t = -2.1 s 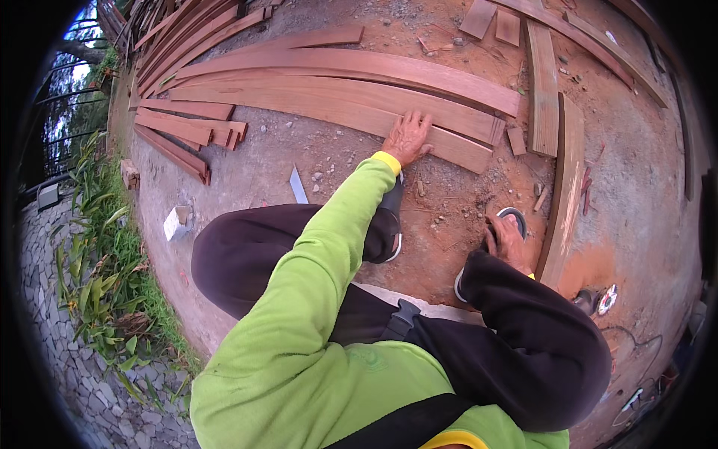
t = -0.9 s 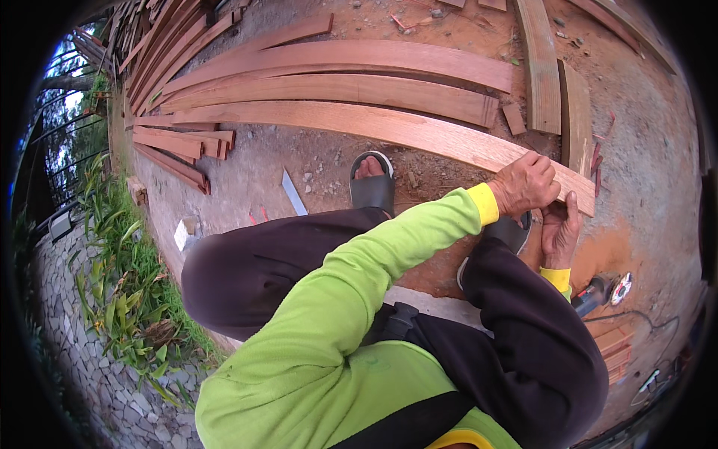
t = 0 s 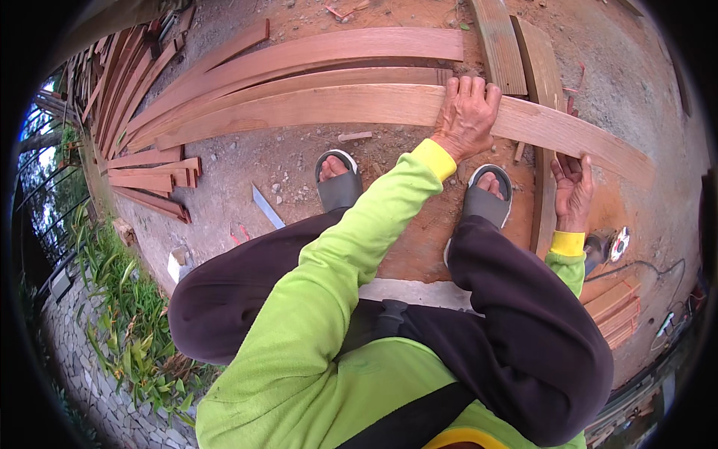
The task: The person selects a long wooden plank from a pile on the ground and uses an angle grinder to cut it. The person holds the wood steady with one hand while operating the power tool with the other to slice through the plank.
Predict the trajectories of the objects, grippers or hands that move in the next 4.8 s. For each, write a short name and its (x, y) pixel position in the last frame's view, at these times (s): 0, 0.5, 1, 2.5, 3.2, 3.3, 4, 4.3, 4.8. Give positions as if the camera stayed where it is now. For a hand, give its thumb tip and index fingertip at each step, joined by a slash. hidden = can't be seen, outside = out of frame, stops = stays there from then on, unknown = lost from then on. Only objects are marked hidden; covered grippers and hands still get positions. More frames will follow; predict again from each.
long wooden plank: (376, 104) (425, 110) (465, 112) (474, 125) (385, 123) (385, 122) (406, 132) (403, 132) (423, 133)
left hand: (483, 124)/(490, 96) (360, 123)/(359, 93) (435, 127)/(439, 94) (415, 139)/(416, 103) (430, 141)/(423, 111) (430, 141)/(424, 112) (454, 151)/(448, 122) (452, 152)/(446, 120) (446, 147)/(442, 120)
right hand: (586, 157)/(577, 149) (604, 155)/(597, 153) (615, 158)/(614, 157) (543, 161)/(565, 131) (555, 156)/(561, 117) (555, 156)/(562, 117) (572, 163)/(577, 126) (572, 164)/(576, 128) (566, 167)/(571, 128)

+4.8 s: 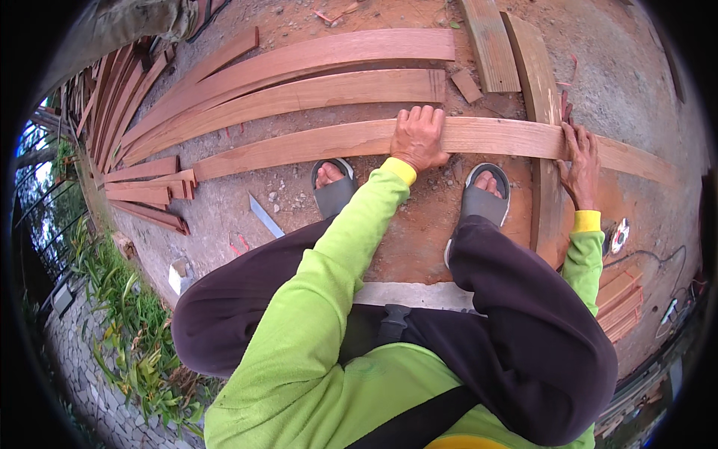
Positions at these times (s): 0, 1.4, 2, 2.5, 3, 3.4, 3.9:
long wooden plank: (421, 135) (469, 132) (467, 133) (451, 133) stops
right hand: (565, 163)/(568, 124) (560, 162)/(570, 126) (542, 173)/(558, 144) stops

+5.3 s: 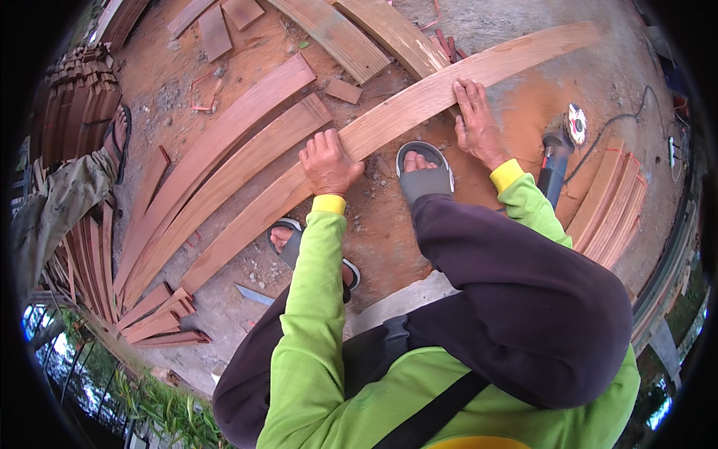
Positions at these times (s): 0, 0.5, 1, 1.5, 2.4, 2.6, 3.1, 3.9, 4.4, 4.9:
long wooden plank: (370, 131) (370, 131) (342, 148) (353, 141) (385, 113) (387, 112) (391, 108) (422, 109) stops
blue angle grinder: (559, 152) (559, 152) (559, 152) (559, 152) (559, 152) (559, 152) (552, 158) (534, 118) (556, 137) (534, 144)
left hand: (353, 158)/(336, 139) (354, 157)/(337, 138) (358, 157)/(340, 139) (358, 155)/(341, 135) (369, 136)/(350, 114) (371, 134)/(350, 111) (366, 132)/(344, 105) (546, 158)/(521, 124) (540, 193)/(541, 143) (523, 193)/(522, 144)
right hand: (461, 119)/(458, 82) (463, 118)/(459, 81) (465, 115)/(459, 80) (466, 116)/(461, 81) (490, 153)/(492, 135) (509, 154)/(514, 135) (536, 164)/(547, 166) (526, 147)/(533, 144) (580, 130)/(551, 105) (551, 133)/(522, 122)

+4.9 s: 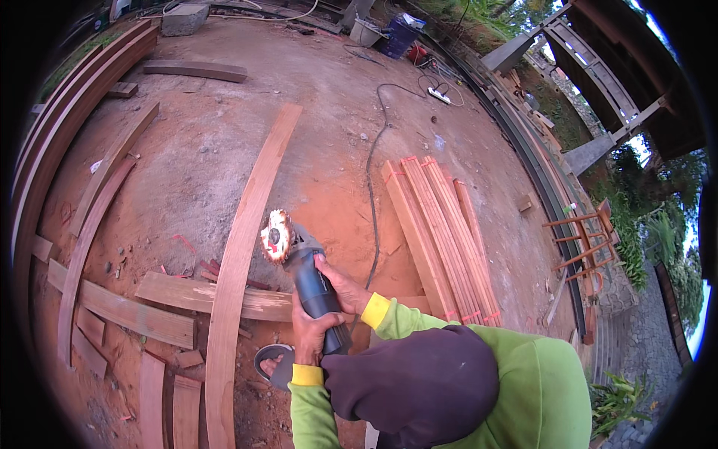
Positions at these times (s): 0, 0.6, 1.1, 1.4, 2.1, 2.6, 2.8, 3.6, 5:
long wooden plank: (223, 326) (223, 326) (223, 326) (223, 326) (223, 326) (223, 326) (223, 326) (223, 326) (214, 363)
blue angle grinder: (311, 281) (301, 279) (276, 298) (283, 286) (307, 284) (309, 286) (309, 286) (306, 284) (304, 265)
left hand: (339, 317)/(310, 283) (338, 318)/(308, 288) (331, 339)/(302, 299) (329, 323)/(297, 288) (343, 319)/(315, 290) (346, 322)/(316, 291) (345, 322)/(315, 292) (350, 314)/(308, 298) (246, 347)/(210, 327)
right hand: (317, 254)/(298, 267) (347, 229)/(341, 214) (314, 270)/(299, 236) (288, 267)/(281, 279) (316, 259)/(303, 282) (318, 250)/(300, 268) (315, 245)/(298, 264) (296, 291)/(297, 286) (303, 285)/(303, 257)

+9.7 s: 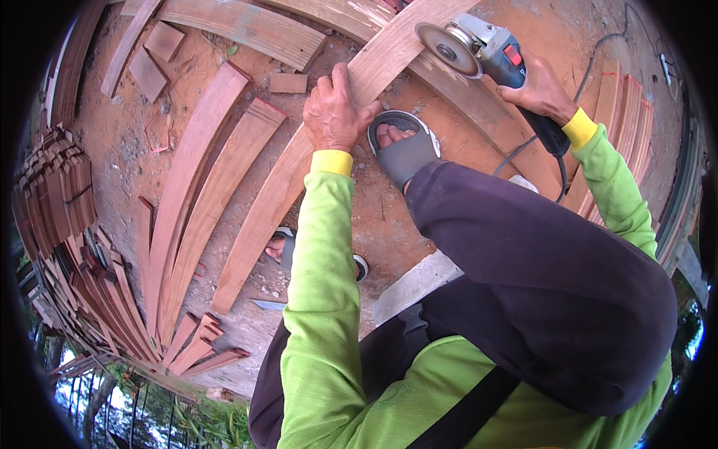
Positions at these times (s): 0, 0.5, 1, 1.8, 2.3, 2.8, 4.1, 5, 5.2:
right hand: (505, 88)/(506, 55) (503, 87)/(507, 54) (503, 88)/(510, 56) (503, 85)/(508, 53) (499, 84)/(505, 52) (498, 83)/(505, 52) stops

